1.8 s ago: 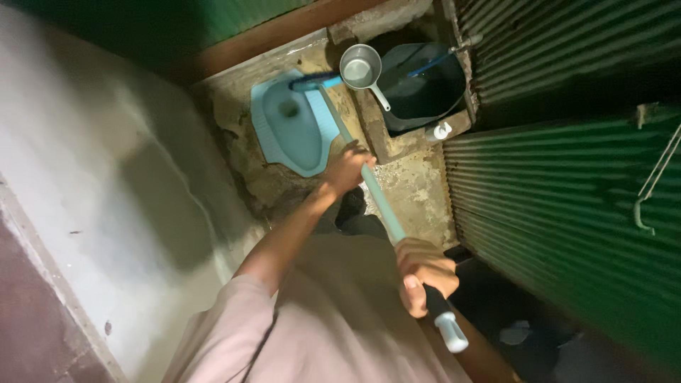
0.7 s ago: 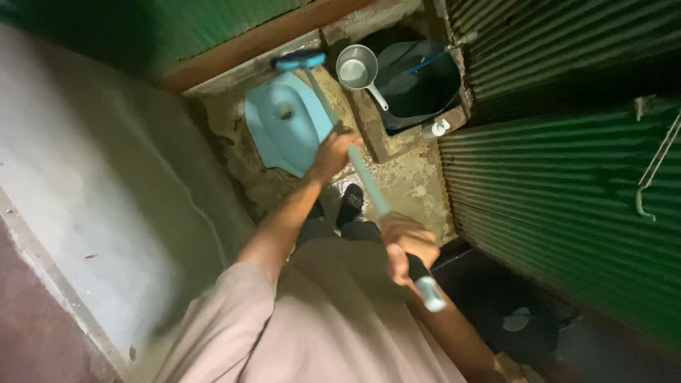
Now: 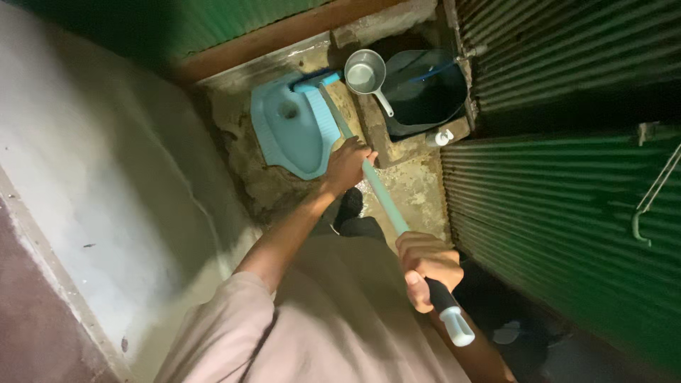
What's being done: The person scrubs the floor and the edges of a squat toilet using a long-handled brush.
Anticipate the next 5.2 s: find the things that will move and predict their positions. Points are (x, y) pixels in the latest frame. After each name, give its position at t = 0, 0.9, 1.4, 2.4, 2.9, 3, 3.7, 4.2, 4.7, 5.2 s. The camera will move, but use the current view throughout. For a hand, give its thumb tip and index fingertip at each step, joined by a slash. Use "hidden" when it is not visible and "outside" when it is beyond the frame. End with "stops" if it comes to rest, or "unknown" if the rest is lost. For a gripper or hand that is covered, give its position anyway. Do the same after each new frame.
long-handled blue scrub brush: (379, 188) (392, 183) (378, 165) (392, 180) (378, 168) (379, 167) (377, 164) stops
left hand: (375, 154)/(367, 159) (383, 148)/(373, 156) (372, 133)/(363, 141) (385, 147)/(372, 153) (371, 130)/(366, 134) (373, 132)/(366, 138) (371, 129)/(363, 130) (368, 129)/(363, 130) (361, 127)/(355, 132) (358, 128)/(352, 133)
right hand: (409, 270)/(418, 280) (434, 257)/(439, 267) (414, 234)/(424, 246) (431, 255)/(440, 265) (408, 236)/(417, 248) (406, 236)/(415, 248) (404, 230)/(415, 240) (408, 228)/(418, 238) (412, 228)/(420, 237) (414, 226)/(420, 234)

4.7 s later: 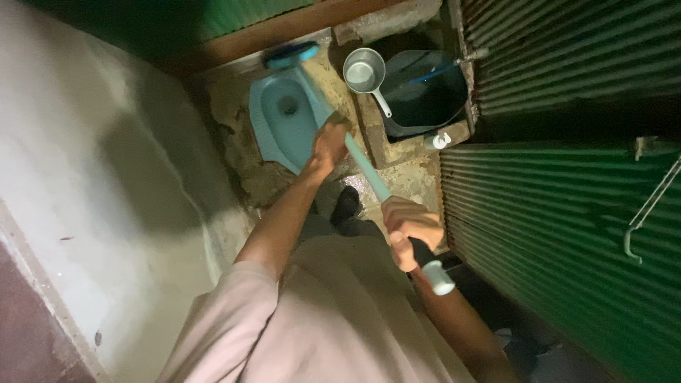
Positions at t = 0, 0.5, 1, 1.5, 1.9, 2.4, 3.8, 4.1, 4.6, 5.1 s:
long-handled blue scrub brush: (364, 164) (363, 164) (370, 163) (368, 162) (361, 177) (353, 182) (328, 171) (317, 175) (316, 179) (317, 185)
left hand: (355, 126)/(349, 130) (353, 127)/(347, 131) (365, 127)/(355, 136) (362, 131)/(357, 130) (358, 140)/(353, 145) (351, 142)/(346, 145) (333, 133)/(326, 138) (315, 136)/(311, 140) (325, 139)/(318, 143) (326, 147)/(321, 149)
right hand: (392, 231)/(400, 241) (394, 229)/(401, 238) (392, 232)/(401, 242) (392, 232)/(401, 240) (379, 250)/(391, 261) (367, 257)/(380, 268) (323, 245)/(338, 256) (327, 242)/(340, 252) (312, 248)/(327, 260) (306, 265)/(320, 276)

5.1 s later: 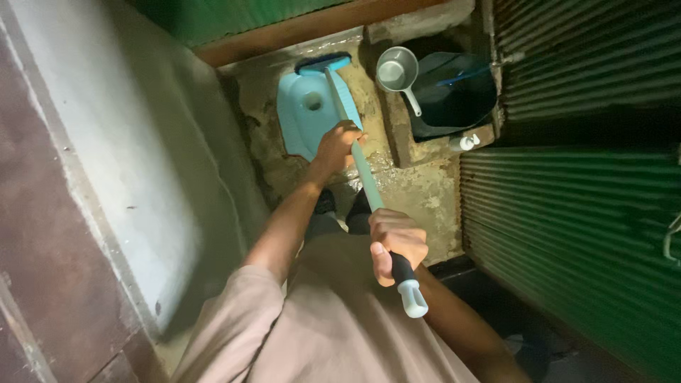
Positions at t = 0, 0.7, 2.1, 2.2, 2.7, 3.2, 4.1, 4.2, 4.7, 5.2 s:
long-handled blue scrub brush: (364, 172) (344, 181) (323, 183) (322, 185) (324, 182) (331, 180) (345, 170) (347, 171) (357, 169) (361, 167)
left hand: (363, 140)/(357, 142) (344, 147)/(340, 146) (323, 146)/(318, 150) (322, 146)/(319, 148) (326, 144)/(320, 150) (340, 143)/(334, 145) (342, 136)/(337, 140) (342, 135)/(337, 139) (355, 132)/(347, 141) (361, 130)/(351, 143)
right hand: (375, 240)/(384, 253) (350, 254)/(361, 266) (335, 255)/(347, 267) (331, 256)/(343, 268) (331, 250)/(343, 263) (325, 252)/(340, 263) (372, 234)/(381, 247) (373, 233)/(384, 247) (374, 230)/(386, 243) (378, 225)/(389, 241)

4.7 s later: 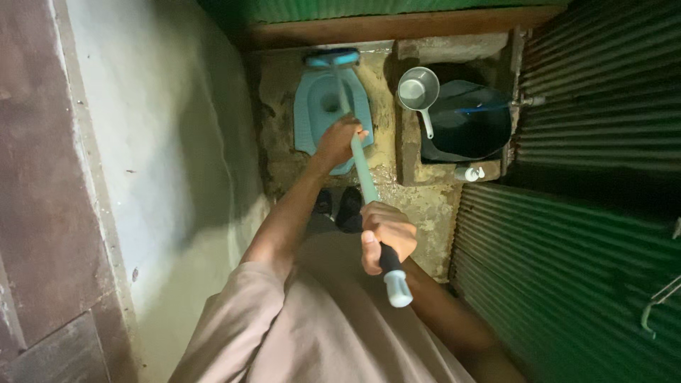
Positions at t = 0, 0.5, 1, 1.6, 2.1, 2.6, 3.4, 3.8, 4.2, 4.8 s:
long-handled blue scrub brush: (362, 168) (366, 167) (355, 163) (356, 164) (320, 163) (301, 163) (296, 166) (305, 180) (303, 180) (300, 175)
left hand: (366, 133)/(357, 140) (372, 133)/(359, 143) (354, 129)/(347, 136) (363, 132)/(355, 134) (330, 129)/(319, 135) (314, 129)/(305, 136) (312, 131)/(304, 136) (319, 139)/(309, 148) (314, 142)/(306, 149) (314, 136)/(306, 141)
right hand: (368, 228)/(377, 243) (373, 224)/(380, 242) (374, 218)/(378, 234) (363, 221)/(369, 238) (319, 222)/(326, 237) (290, 222)/(301, 238) (276, 226)/(291, 244) (286, 247)/(302, 260) (294, 244)/(308, 260) (290, 241)/(303, 256)

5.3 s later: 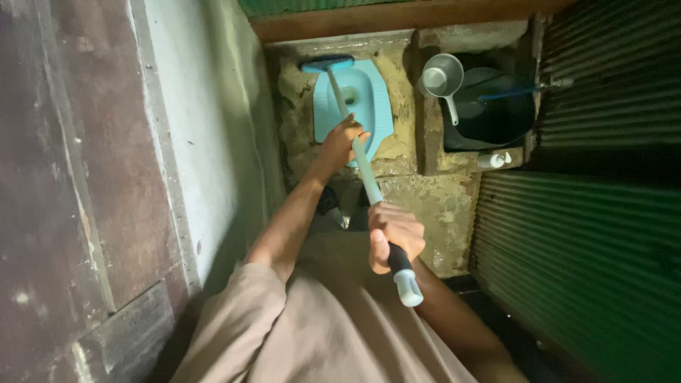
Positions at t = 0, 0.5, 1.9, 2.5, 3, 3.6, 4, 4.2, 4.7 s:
long-handled blue scrub brush: (365, 168) (364, 174) (364, 165) (345, 155) (347, 154) (348, 155) (349, 157) (345, 156) (344, 157)
left hand: (370, 134)/(359, 140) (362, 136)/(353, 144) (365, 132)/(356, 137) (349, 124)/(340, 130) (353, 122)/(348, 124) (349, 121)/(343, 126) (353, 125)/(345, 130) (345, 121)/(339, 127) (344, 122)/(339, 127)
right hand: (377, 226)/(383, 241) (387, 231)/(392, 246) (378, 220)/(381, 236) (357, 204)/(360, 220) (347, 206)/(354, 221) (355, 204)/(360, 220) stops

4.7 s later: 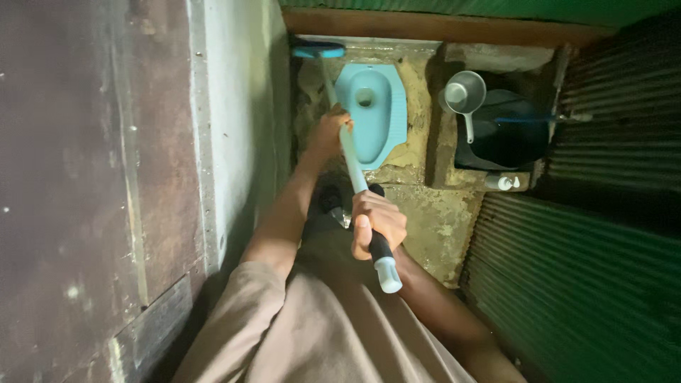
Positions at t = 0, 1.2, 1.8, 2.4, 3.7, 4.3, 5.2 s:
long-handled blue scrub brush: (352, 159) (365, 167) (376, 182) (366, 167) (372, 182) (366, 172) (374, 182)
left hand: (355, 123)/(349, 127) (368, 127)/(357, 132) (370, 139)/(361, 147) (370, 131)/(356, 137) (368, 140)/(356, 149) (364, 131)/(352, 137) (369, 141)/(361, 146)
right hand: (363, 211)/(362, 227) (381, 227)/(384, 243) (398, 251)/(402, 264) (373, 232)/(385, 246) (398, 255)/(403, 266) (381, 236)/(388, 252) (394, 249)/(398, 261)

